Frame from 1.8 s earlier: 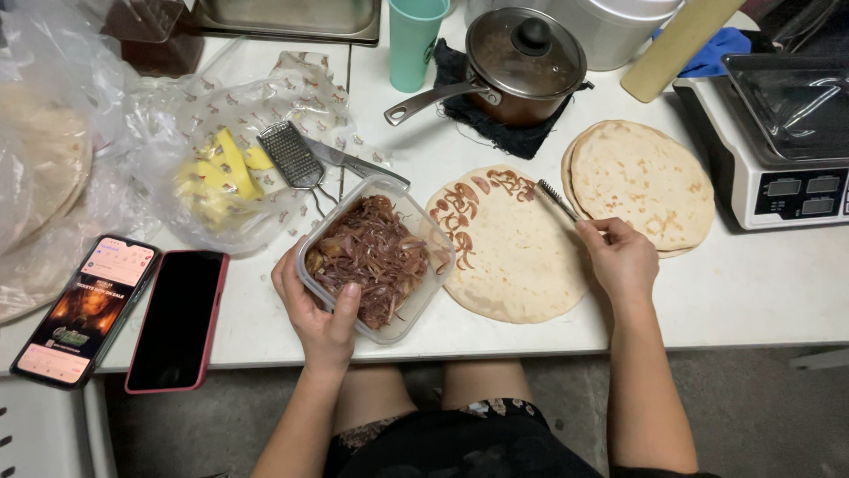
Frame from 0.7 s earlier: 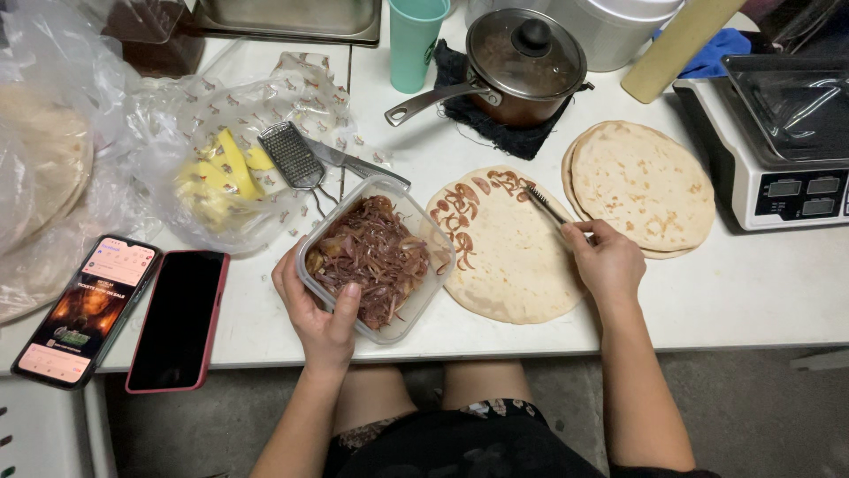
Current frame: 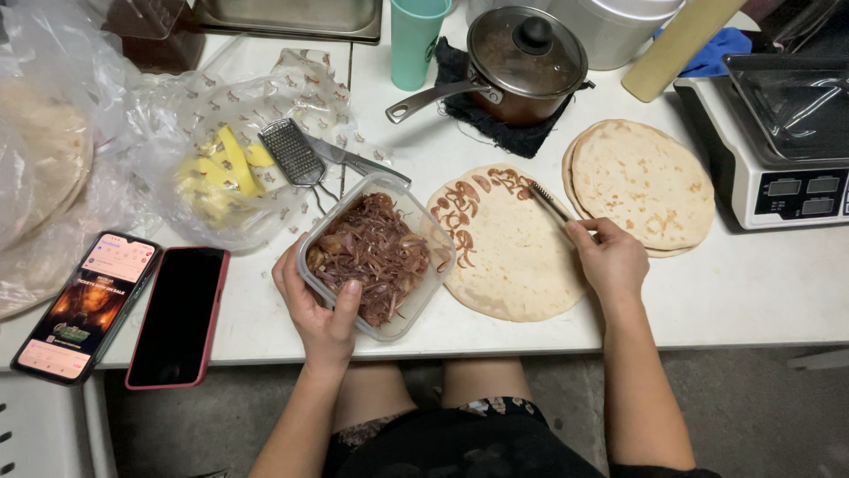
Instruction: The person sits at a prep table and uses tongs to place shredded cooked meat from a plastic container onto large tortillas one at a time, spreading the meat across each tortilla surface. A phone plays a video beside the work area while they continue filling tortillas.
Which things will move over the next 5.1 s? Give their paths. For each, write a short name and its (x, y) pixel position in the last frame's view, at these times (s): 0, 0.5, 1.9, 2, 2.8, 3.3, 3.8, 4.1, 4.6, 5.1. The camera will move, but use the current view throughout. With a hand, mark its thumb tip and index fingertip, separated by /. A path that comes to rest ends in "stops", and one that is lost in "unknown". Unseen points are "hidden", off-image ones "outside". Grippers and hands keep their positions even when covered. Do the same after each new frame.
metal tongs: (557, 210) (552, 207) (483, 247) (482, 247) (487, 244) (472, 244) (453, 240) (528, 223) (567, 219) (568, 216)
right hand: (571, 226)/(581, 230) (570, 231)/(573, 231) (507, 261)/(516, 253) (504, 263)/(513, 253) (518, 260)/(517, 253) (501, 259)/(503, 248) (475, 256)/(481, 247) (563, 249)/(562, 240) (590, 236)/(598, 237) (588, 231)/(596, 233)

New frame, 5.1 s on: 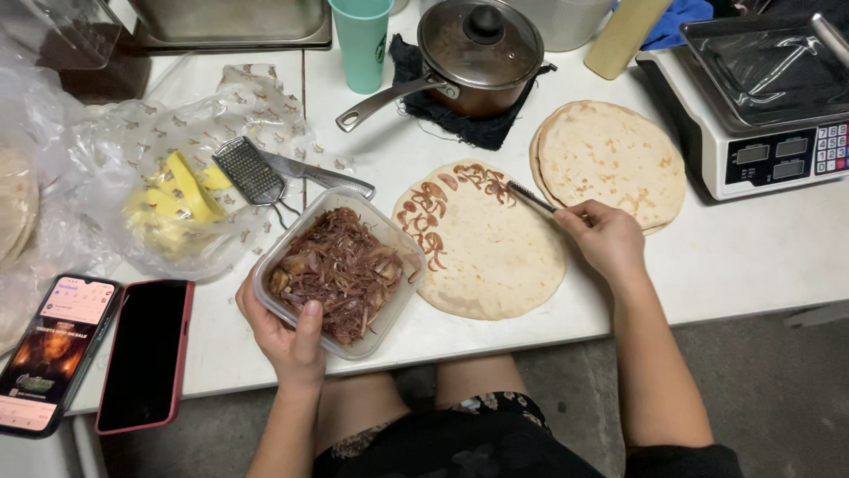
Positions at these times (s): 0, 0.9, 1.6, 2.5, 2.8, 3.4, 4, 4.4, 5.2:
clear plastic container of shredded meat: (340, 272) (340, 271) (339, 272) (341, 270) (340, 270) (341, 270) (349, 268) (350, 267) (358, 268)
metal tongs: (540, 203) (555, 204) (546, 200) (556, 198) (543, 195) (548, 196) (496, 223) (451, 241) (487, 232)
left hand: (315, 302)/(264, 262) (315, 301)/(265, 262) (315, 300)/(263, 261) (317, 298)/(268, 260) (316, 298)/(267, 260) (317, 298)/(266, 260) (328, 297)/(274, 256) (334, 295)/(280, 253) (340, 297)/(286, 253)
right hand: (560, 217)/(570, 217) (573, 222)/(579, 226) (563, 216)/(574, 218) (573, 212)/(590, 208) (556, 209)/(571, 201) (563, 211)/(576, 207) (530, 238)/(532, 228) (477, 261)/(487, 241) (530, 244)/(528, 239)

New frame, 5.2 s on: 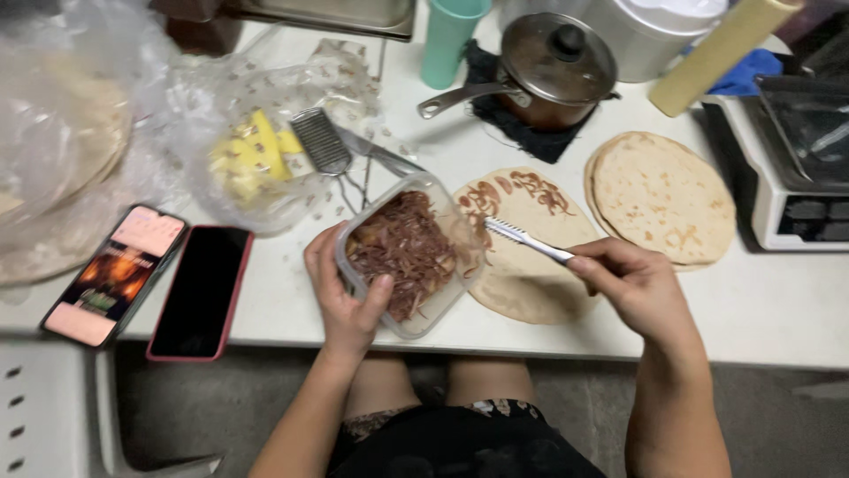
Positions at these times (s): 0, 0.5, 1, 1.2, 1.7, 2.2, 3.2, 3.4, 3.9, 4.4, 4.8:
clear plastic container of shredded meat: (410, 254) (395, 257) (393, 258) (393, 258) (395, 257) (394, 257) (395, 257) (395, 258) (395, 256) (397, 255) (408, 256)
metal tongs: (535, 243) (607, 246) (604, 236) (607, 237) (608, 238) (602, 231) (592, 223) (600, 225) (592, 223) (596, 227) (546, 253)
left hand: (389, 278)/(345, 227) (372, 282)/(330, 232) (369, 280)/(327, 232) (369, 281)/(327, 233) (372, 281)/(330, 233) (370, 280)/(329, 232) (370, 279)/(330, 232) (370, 279)/(329, 232) (372, 279)/(330, 232) (376, 278)/(333, 231) (387, 280)/(344, 228)
right hand: (577, 262)/(574, 257) (634, 262)/(633, 270) (626, 249)/(627, 258) (626, 255)/(632, 260) (623, 256)/(629, 263) (620, 245)/(628, 253) (607, 240)/(616, 246) (614, 239)/(623, 246) (606, 241)/(615, 245) (612, 244)/(622, 247) (580, 268)/(579, 262)

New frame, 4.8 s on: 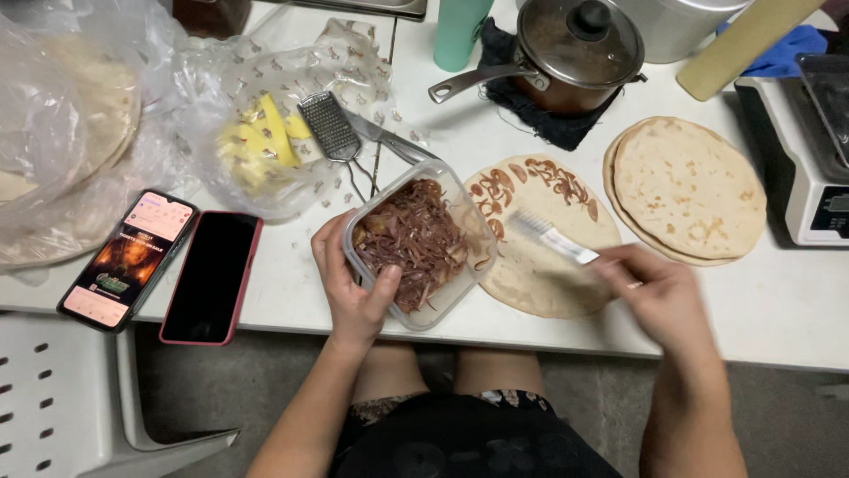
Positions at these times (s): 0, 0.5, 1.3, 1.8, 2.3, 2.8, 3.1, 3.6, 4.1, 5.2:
clear plastic container of shredded meat: (419, 244) (425, 246) (410, 249) (408, 249) (412, 249) (415, 249) (427, 247) (428, 248) (408, 250) (402, 248)
metal tongs: (562, 243) (503, 253) (642, 257) (629, 251) (633, 257) (637, 244) (519, 272) (540, 254) (652, 274) (639, 281)
left hand: (398, 269)/(354, 215) (407, 271)/(362, 215) (387, 274)/(344, 221) (384, 276)/(342, 222) (387, 275)/(344, 220) (395, 274)/(351, 220) (405, 273)/(360, 217) (408, 274)/(364, 218) (386, 280)/(343, 224) (376, 276)/(335, 223)
right hand: (598, 260)/(598, 253) (523, 266)/(531, 259) (668, 281)/(665, 288) (646, 271)/(642, 283) (650, 277)/(652, 289) (655, 274)/(657, 276) (553, 294)/(558, 282) (572, 275)/(576, 268) (679, 302)/(684, 304) (659, 306)/(662, 313)

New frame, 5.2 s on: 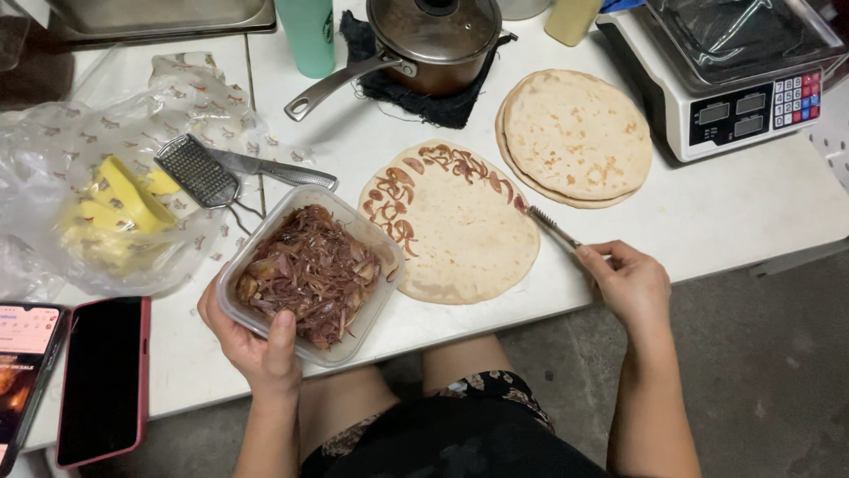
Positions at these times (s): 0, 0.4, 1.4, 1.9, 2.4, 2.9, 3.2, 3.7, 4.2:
clear plastic container of shredded meat: (310, 275) (313, 274) (319, 272) (329, 268) (333, 266) (328, 267) (320, 271) (313, 273) (313, 273)
metal tongs: (560, 232) (561, 228) (552, 227) (477, 236) (422, 241) (443, 238) (544, 204) (542, 207) (557, 208)
left hand: (287, 314)/(230, 270) (290, 312)/(232, 269) (299, 307)/(238, 264) (312, 300)/(250, 256) (319, 298)/(255, 254) (311, 300)/(251, 257) (303, 308)/(243, 264) (291, 310)/(231, 267) (292, 311)/(233, 267)
right hand: (582, 251)/(588, 256) (583, 246)/(588, 250) (582, 251)/(586, 254) (517, 255)/(515, 245) (440, 255)/(451, 243) (480, 250)/(480, 241) (575, 225)/(575, 221) (563, 222)/(574, 224) (581, 225)/(589, 226)

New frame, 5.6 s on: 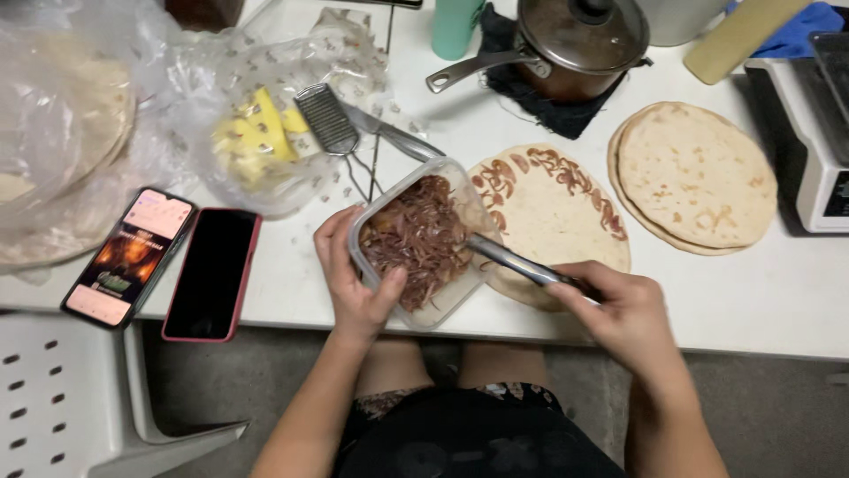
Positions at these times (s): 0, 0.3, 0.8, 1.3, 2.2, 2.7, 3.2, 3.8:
metal tongs: (521, 264) (504, 253) (604, 215) (573, 200) (585, 197) (582, 193) (570, 198) (590, 195)
left hand: (403, 269)/(357, 212) (408, 269)/(363, 210) (394, 266)/(354, 214) (385, 268)/(345, 215) (388, 265)/(348, 213) (390, 265)/(348, 214) (394, 264)/(353, 212) (399, 263)/(356, 209)
right hand: (561, 287)/(565, 272) (524, 267)/(536, 257) (635, 244)/(634, 240) (594, 217)/(597, 222) (601, 217)/(613, 220) (595, 212)/(607, 213) (589, 214)/(602, 215) (609, 219)/(614, 218)

